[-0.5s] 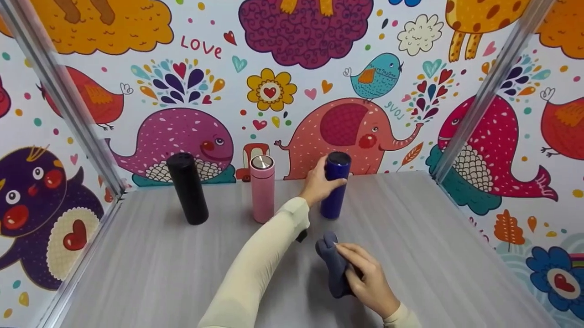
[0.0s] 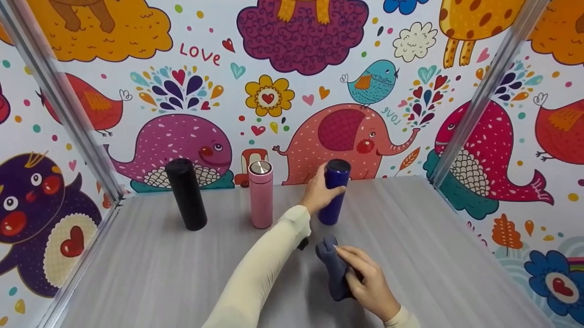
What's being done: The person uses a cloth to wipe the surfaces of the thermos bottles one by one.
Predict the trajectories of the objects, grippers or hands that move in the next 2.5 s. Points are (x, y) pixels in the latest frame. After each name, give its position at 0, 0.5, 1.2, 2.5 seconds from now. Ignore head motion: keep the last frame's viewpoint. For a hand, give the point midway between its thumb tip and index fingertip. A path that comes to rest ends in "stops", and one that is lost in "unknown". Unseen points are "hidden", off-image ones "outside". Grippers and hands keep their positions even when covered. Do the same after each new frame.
dark gray-blue cloth: (333, 268) (338, 250) (337, 243) (328, 256)
left hand: (335, 178) (317, 197) (258, 249) (257, 256)
right hand: (341, 261) (348, 246) (346, 238) (324, 258)

